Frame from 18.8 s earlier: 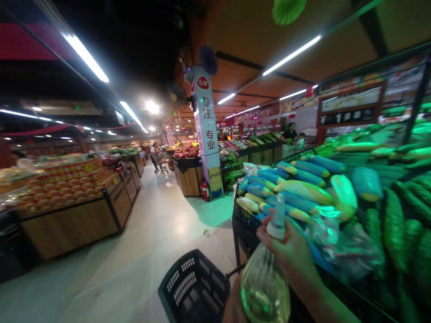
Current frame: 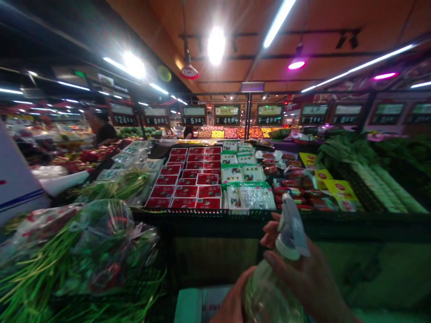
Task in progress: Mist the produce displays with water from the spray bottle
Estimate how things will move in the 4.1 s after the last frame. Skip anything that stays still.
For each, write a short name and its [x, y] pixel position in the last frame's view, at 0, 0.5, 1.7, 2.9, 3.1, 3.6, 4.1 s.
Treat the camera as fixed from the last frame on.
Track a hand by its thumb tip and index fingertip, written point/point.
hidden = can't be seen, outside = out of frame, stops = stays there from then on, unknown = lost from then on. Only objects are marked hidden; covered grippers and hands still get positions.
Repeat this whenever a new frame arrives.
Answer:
clear spray bottle with white nozzle: [277, 283] [246, 232] [271, 210] [303, 214] [306, 220] [307, 228] [307, 240]
left hand: outside/[258, 269] [244, 261]/[242, 242] [275, 242]/[267, 224] [303, 250]/[292, 216] [305, 258]/[294, 221] [308, 269]/[295, 231] [308, 282]/[295, 242]
right hand: [266, 248]/[269, 225] [234, 203]/[237, 197] [261, 182]/[261, 182] [296, 186]/[295, 181] [298, 191]/[296, 188] [299, 199]/[299, 191] [297, 211]/[296, 199]

